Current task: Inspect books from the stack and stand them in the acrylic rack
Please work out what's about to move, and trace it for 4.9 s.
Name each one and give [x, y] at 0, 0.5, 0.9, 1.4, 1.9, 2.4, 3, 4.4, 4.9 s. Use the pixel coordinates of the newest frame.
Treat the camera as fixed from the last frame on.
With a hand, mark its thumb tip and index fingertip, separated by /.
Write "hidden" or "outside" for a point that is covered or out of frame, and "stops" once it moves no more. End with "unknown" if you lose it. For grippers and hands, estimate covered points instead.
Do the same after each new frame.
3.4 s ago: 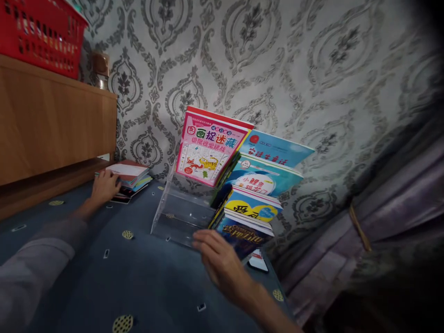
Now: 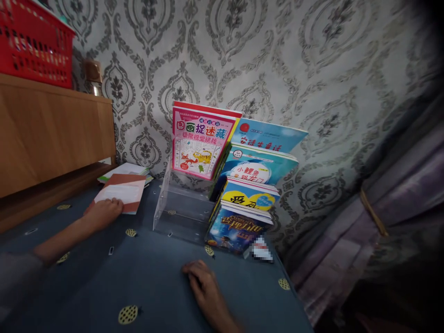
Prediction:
brown-covered picture puzzle book: [121, 193] [135, 235] [155, 289] [157, 275] [159, 265] [158, 296] [172, 288] stops
right hand: [190, 273]/[180, 273] [194, 269]/[187, 258] [175, 296]/[169, 284] unknown

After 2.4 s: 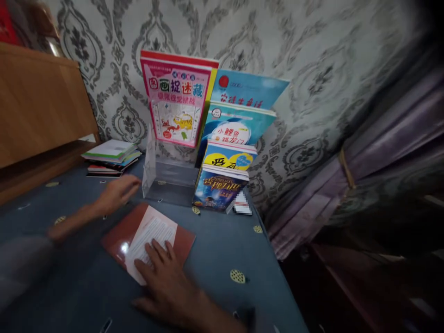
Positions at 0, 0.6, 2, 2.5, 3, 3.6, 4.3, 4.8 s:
brown-covered picture puzzle book: [149, 242] [163, 237] [163, 237] [163, 238] [163, 235] [161, 237] [161, 236] [169, 255]
left hand: [140, 184]/[142, 184] [151, 227]/[157, 216] [172, 264]/[189, 241] [150, 223]/[157, 209] [143, 207]/[153, 202] [146, 216]/[155, 208] [149, 221]/[155, 207] [152, 250]/[157, 235]
right hand: [131, 301]/[135, 258] [168, 266]/[160, 249] [188, 231]/[188, 216] [189, 231]/[187, 216] [129, 239]/[131, 223] [132, 270]/[139, 238] [182, 234]/[186, 216] [189, 258]/[195, 239]

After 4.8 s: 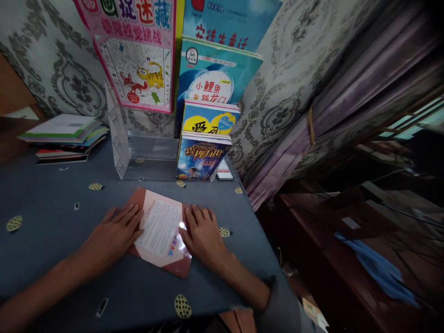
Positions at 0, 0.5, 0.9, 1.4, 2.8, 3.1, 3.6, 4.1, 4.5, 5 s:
brown-covered picture puzzle book: [159, 229] [131, 222] [130, 218] [129, 218] [130, 220] [127, 216] [127, 219] [129, 214] [128, 217] [133, 215]
left hand: [140, 229]/[144, 214] [144, 206]/[148, 192] [144, 202]/[148, 188] [146, 196]/[155, 185] [112, 193]/[124, 185] [112, 194]/[124, 185] [113, 194]/[124, 185] [138, 230]/[155, 220] [141, 265]/[160, 242] [120, 244]/[127, 228]
right hand: [180, 228]/[184, 210] [149, 266]/[148, 244] [147, 262]/[150, 242] [146, 236]/[149, 215] [100, 235]/[97, 218] [91, 264]/[81, 253] [149, 197]/[147, 184] [150, 196]/[147, 184] [150, 199]/[148, 186] [156, 245]/[160, 226]

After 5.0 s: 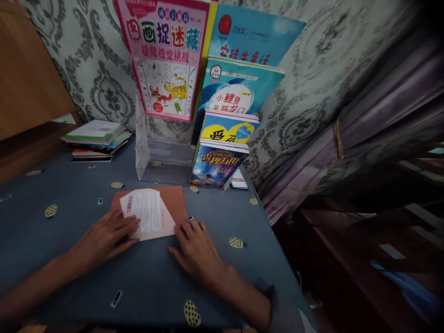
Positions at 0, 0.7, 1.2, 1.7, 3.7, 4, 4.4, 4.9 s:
brown-covered picture puzzle book: [148, 214] [150, 204] [153, 203] [152, 203] [154, 219] [157, 219] [155, 219] [168, 245]
left hand: [136, 240]/[142, 226] [169, 232]/[174, 216] [171, 225]/[178, 219] [173, 225]/[179, 220] [125, 261]/[132, 254] [131, 230]/[135, 220] [128, 215]/[132, 207] [141, 255]/[140, 257]
right hand: [168, 246]/[173, 228] [184, 213]/[175, 208] [186, 213]/[178, 209] [181, 218]/[178, 222] [166, 257]/[159, 239] [133, 281]/[129, 253] [108, 309]/[102, 288] [189, 311]/outside

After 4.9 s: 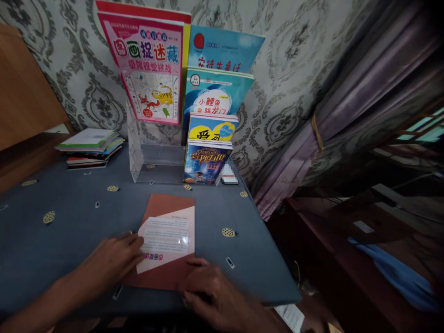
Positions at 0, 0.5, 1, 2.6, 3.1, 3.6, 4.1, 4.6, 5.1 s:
brown-covered picture puzzle book: [164, 239] [163, 239] [162, 239] [165, 233] [168, 199] [178, 194] [180, 193] [180, 191] [172, 188]
left hand: [140, 250]/[139, 253] [154, 212]/[155, 195] [155, 208]/[156, 193] [146, 229]/[157, 217] [152, 212]/[170, 200] [161, 215]/[173, 206] [162, 215]/[171, 208] [164, 214]/[175, 201] [157, 198]/[166, 190]
right hand: [185, 293]/[184, 314] [182, 291]/[177, 303] [175, 221]/[178, 201] unknown

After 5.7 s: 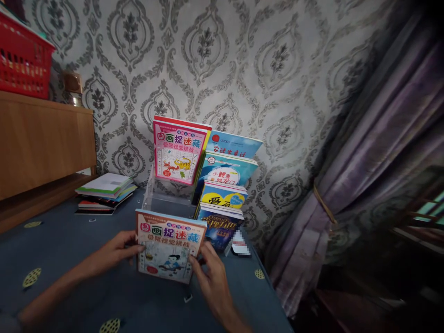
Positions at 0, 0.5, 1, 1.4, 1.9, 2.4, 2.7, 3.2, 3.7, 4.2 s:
brown-covered picture puzzle book: [169, 249] [175, 152] [174, 157] [170, 158] [170, 157] [169, 158] [169, 158] [172, 166] [174, 173] [174, 174]
left hand: [147, 248]/[152, 247] [156, 162]/[157, 156] [162, 162]/[159, 159] unknown
right hand: [191, 253]/[187, 254] [200, 167]/[200, 171] [198, 164]/[196, 165] [199, 160]/[194, 153] [207, 169]/[200, 165] [192, 220]/[183, 219] [192, 243]/[183, 241] [196, 254]/[187, 254] [192, 274]/[185, 277] [184, 293]/[175, 293]

